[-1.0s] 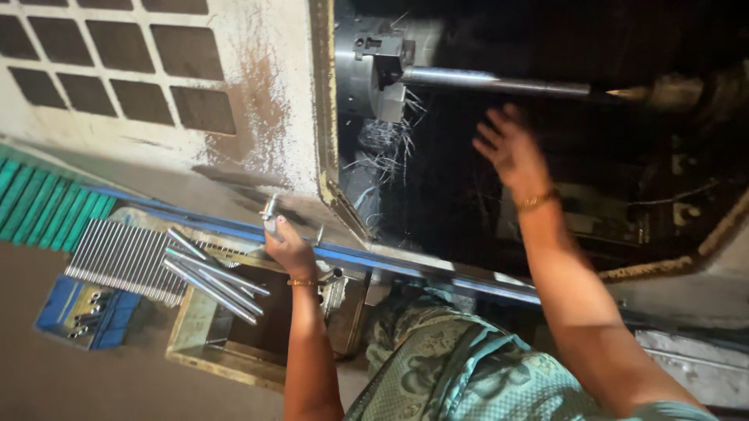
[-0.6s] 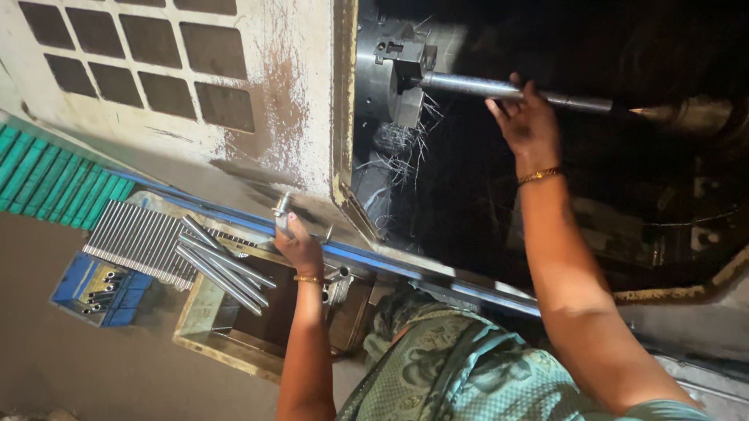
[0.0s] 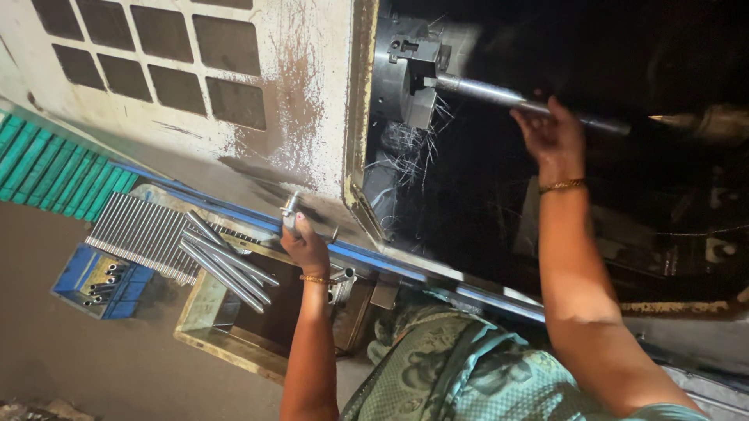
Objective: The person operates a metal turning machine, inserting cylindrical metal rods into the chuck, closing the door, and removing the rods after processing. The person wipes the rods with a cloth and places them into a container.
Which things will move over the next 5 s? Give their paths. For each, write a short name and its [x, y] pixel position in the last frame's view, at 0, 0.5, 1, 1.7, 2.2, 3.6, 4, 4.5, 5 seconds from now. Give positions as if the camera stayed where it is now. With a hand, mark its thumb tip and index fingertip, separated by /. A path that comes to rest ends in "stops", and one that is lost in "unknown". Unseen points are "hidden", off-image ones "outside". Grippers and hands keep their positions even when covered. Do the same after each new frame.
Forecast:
shiny silver metal rod: [529, 105] [513, 154] [457, 122] [455, 157] [521, 306] outside outside stops
dark metal rod with shiny ends: hidden hidden hidden hidden hidden outside outside outside [691, 420]
left hand: [299, 215]/[307, 221] [301, 218]/[307, 222] [299, 235]/[308, 241] [292, 222]/[301, 229] [296, 177]/[298, 176] [354, 209]/[320, 201] [433, 274]/[409, 253] [450, 286]/[428, 262] [454, 299]/[438, 272]
right hand: [554, 100]/[549, 97] [504, 153]/[510, 142] [445, 125]/[445, 111] [450, 157]/[447, 144] [503, 306]/[506, 306] outside outside outside [691, 411]/outside

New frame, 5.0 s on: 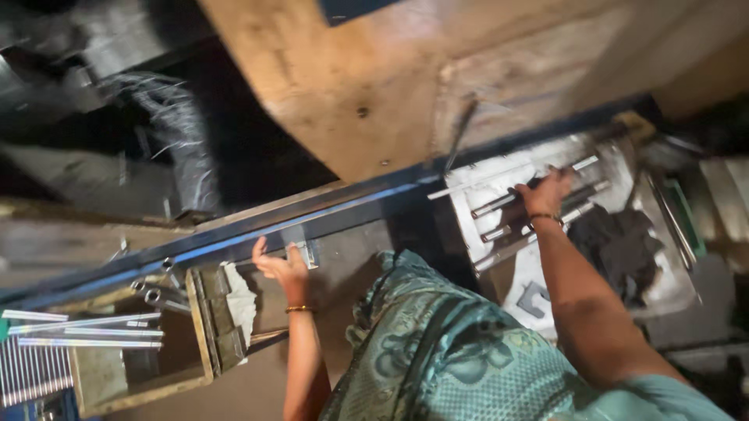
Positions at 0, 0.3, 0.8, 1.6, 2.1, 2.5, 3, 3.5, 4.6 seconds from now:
dark metal rod with shiny ends: [535, 187] [543, 176] [530, 178] [384, 239] [343, 194] [272, 122] [198, 80] [185, 32] [182, 40]
left hand: [293, 247]/[260, 239] [290, 261]/[269, 252] [282, 275]/[273, 266] [221, 297]/[222, 290] [56, 301]/[15, 309] [10, 308]/[6, 308] [27, 324]/[42, 317] [30, 323]/[36, 322] [19, 320]/[27, 319]
right hand: [516, 185]/[548, 169] [522, 172]/[572, 174] [510, 177]/[514, 173] [361, 262]/[364, 252] [298, 226]/[301, 217] [217, 154]/[217, 137] [146, 102]/[145, 78] [134, 37]/[136, 19] [131, 41]/[125, 28]

